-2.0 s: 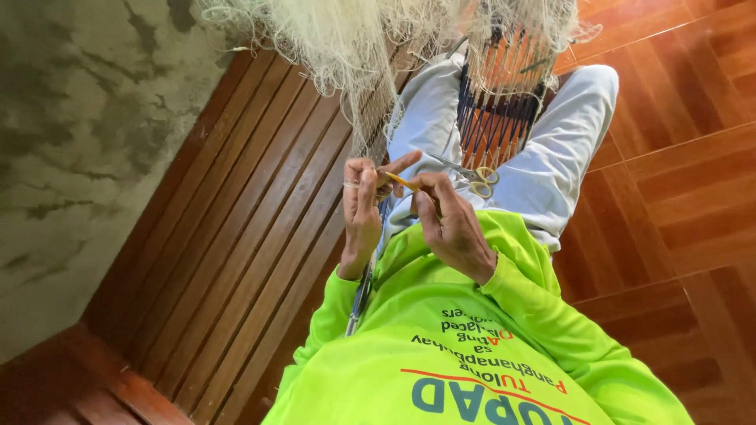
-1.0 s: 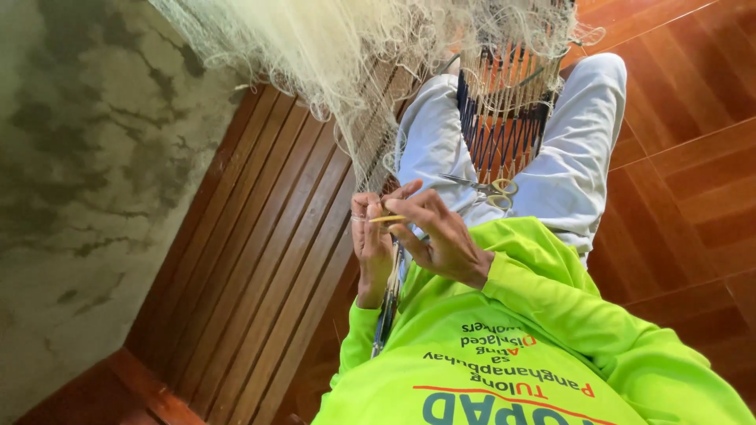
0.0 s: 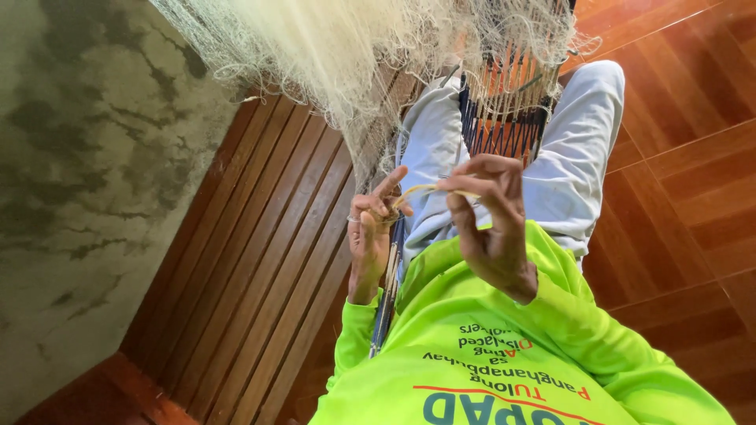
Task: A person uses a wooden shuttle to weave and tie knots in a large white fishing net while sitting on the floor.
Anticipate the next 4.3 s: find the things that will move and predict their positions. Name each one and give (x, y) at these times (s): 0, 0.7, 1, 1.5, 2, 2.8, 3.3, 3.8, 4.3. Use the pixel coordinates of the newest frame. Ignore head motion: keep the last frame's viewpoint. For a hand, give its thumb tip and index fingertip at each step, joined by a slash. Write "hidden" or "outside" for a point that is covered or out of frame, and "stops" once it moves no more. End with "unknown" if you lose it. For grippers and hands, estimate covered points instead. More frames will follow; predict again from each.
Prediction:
yellow wooden netting shuttle: (435, 188) (487, 222) (510, 217) (547, 181) (515, 216) (396, 210) (386, 202) (387, 223) (448, 204)
large white fishing net: (360, 59) (352, 63) (349, 64) (345, 65) (342, 65) (336, 51) (335, 53) (335, 59) (337, 63)
left hand: (366, 213)/(385, 214) (390, 218)/(367, 214) (387, 214)/(364, 215) (383, 215)/(364, 214) (388, 216)/(356, 215) (352, 201)/(358, 216) (357, 198)/(363, 215) (357, 211)/(361, 216) (370, 212)/(360, 217)
right hand: (455, 194)/(437, 184) (488, 193)/(466, 188) (515, 196)/(486, 184) (549, 186)/(528, 175) (527, 221)/(487, 213) (423, 212)/(400, 205) (398, 207)/(382, 202) (388, 222)/(372, 213) (481, 201)/(454, 189)

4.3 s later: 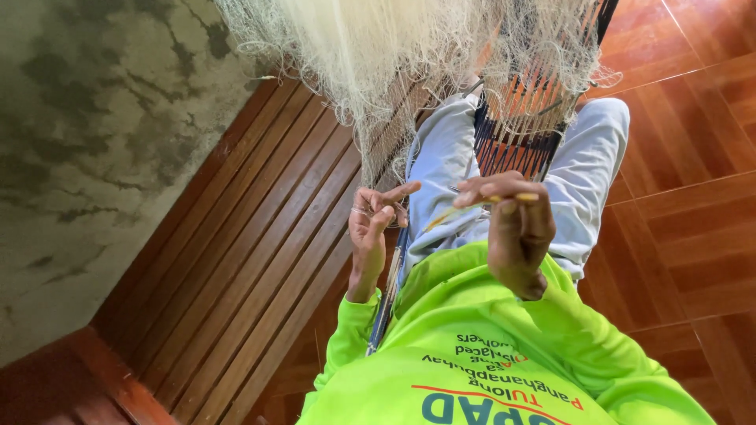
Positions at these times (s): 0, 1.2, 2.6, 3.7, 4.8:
yellow wooden netting shuttle: (478, 203) (473, 230) (431, 243) (406, 200) (404, 226)
left hand: (389, 207)/(378, 211) (394, 208)/(379, 213) (374, 195)/(379, 204) (378, 200)/(393, 205) (404, 207)/(411, 215)
right hand: (513, 203)/(486, 190) (448, 230)/(436, 226) (439, 248)/(427, 244) (415, 201)/(410, 201) (411, 229)/(388, 229)

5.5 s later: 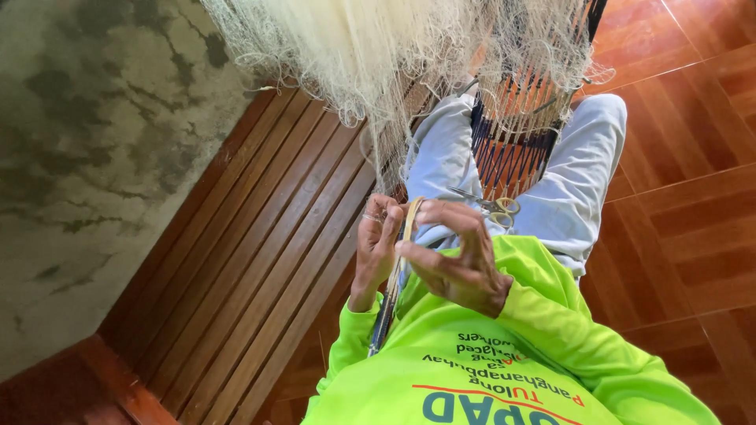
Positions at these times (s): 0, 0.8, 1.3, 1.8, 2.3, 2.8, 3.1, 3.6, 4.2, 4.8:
yellow wooden netting shuttle: (405, 236) (452, 262) (452, 219) (430, 273) (431, 281) (426, 281) (431, 257) (448, 205) (461, 199) (464, 198)
left hand: (393, 211)/(399, 217) (382, 200)/(395, 203) (375, 204)/(384, 211) (378, 205)/(379, 211) (389, 205)/(378, 217) (389, 204)/(377, 220) (372, 204)/(380, 210) (372, 207)/(381, 209) (363, 209)/(373, 208) (354, 212)/(363, 206)
right hand: (405, 249)/(393, 248) (485, 277)/(474, 275) (439, 237)/(428, 213) (425, 273)/(407, 266) (425, 276)/(408, 265) (426, 274)/(408, 265) (425, 262)/(414, 256) (432, 204)/(418, 200) (434, 193)/(433, 190) (441, 194)/(440, 193)

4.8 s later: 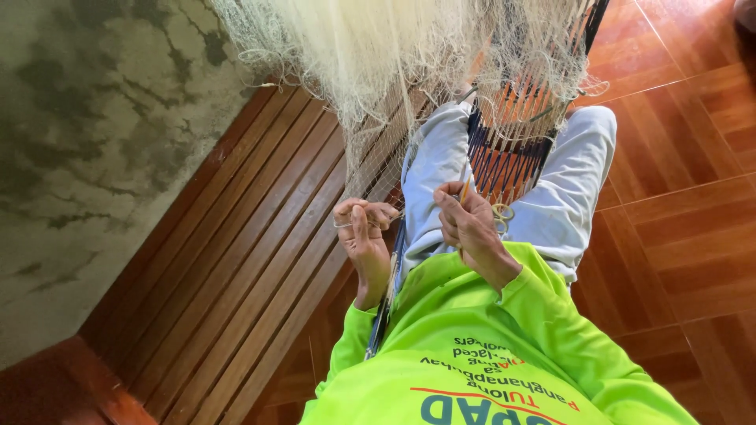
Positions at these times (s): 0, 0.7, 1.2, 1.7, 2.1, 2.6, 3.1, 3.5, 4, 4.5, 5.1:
yellow wooden netting shuttle: (463, 198) (461, 198) (458, 199) (454, 199) (488, 222) (410, 306) (431, 245) (417, 284) (401, 292) (415, 248) (398, 200)
left hand: (352, 208)/(362, 202) (358, 205)/(367, 208) (372, 202)/(369, 211) (374, 202)/(373, 210) (365, 202)/(365, 211) (369, 201)/(371, 211) (354, 197)/(357, 206) (364, 202)/(369, 210) (382, 213)/(367, 220) (359, 200)/(364, 218) (365, 199)/(369, 221)
right hand: (440, 193)/(438, 193) (438, 196)/(436, 195) (434, 197)/(432, 196) (429, 197)/(429, 197) (467, 220)/(458, 207) (401, 306)/(389, 309) (412, 261)/(410, 211) (403, 279)/(386, 273) (391, 282)/(376, 271) (404, 256)/(393, 216) (423, 203)/(399, 193)

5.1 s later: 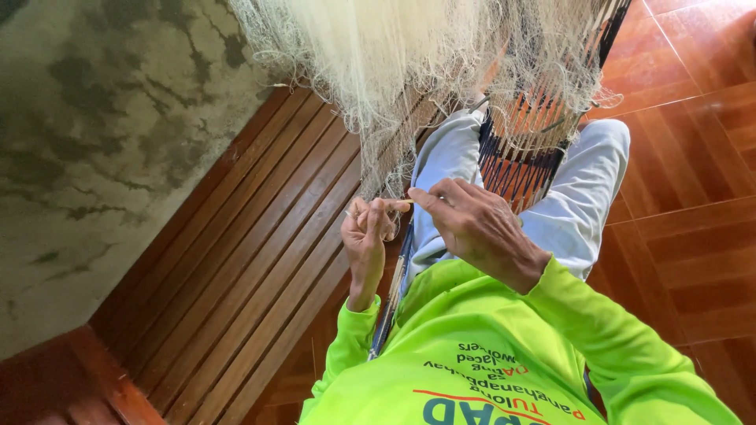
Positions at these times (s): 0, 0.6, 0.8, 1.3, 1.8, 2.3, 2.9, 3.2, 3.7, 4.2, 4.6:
yellow wooden netting shuttle: (410, 202) (418, 201) (416, 199) (389, 216) (406, 257) (417, 239) (424, 250) (423, 290) (396, 350) (401, 302) (397, 343)
left hand: (377, 200)/(380, 222) (372, 199)/(373, 224) (367, 196)/(377, 218) (383, 206)/(388, 224) (381, 202)/(391, 228) (362, 207)/(378, 225) (366, 205)/(375, 224) (367, 201)/(377, 221) stops
right hand: (435, 206)/(411, 195) (418, 209)/(412, 201) (420, 203)/(413, 197) (408, 215)/(396, 211) (398, 280)/(387, 287) (430, 241)/(410, 230) (440, 251)/(427, 249) (436, 291)/(429, 297) (410, 350)/(396, 357) (408, 302)/(404, 312) (406, 341)/(402, 358)

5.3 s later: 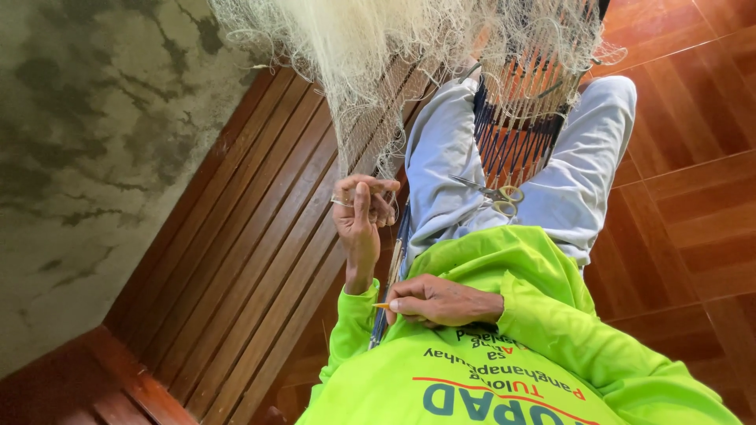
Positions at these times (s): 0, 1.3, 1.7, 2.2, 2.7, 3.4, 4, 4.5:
yellow wooden netting shuttle: (385, 306) (441, 188) (448, 176) (448, 177) (463, 173) (395, 312) (392, 323) (398, 303)
left hand: (356, 185)/(368, 183) (360, 192)/(370, 196) (352, 191)/(356, 184) (362, 187)/(364, 189) (362, 190)/(357, 190) (372, 184)/(353, 184) (383, 184)/(353, 181) (379, 176)/(353, 177)
right hand: (395, 303)/(395, 321) (419, 163)/(418, 170) (427, 148)/(428, 152) (426, 146)/(425, 152) (435, 174)/(430, 165) (401, 305)/(401, 322) (400, 321)/(411, 348) (410, 295)/(396, 314)

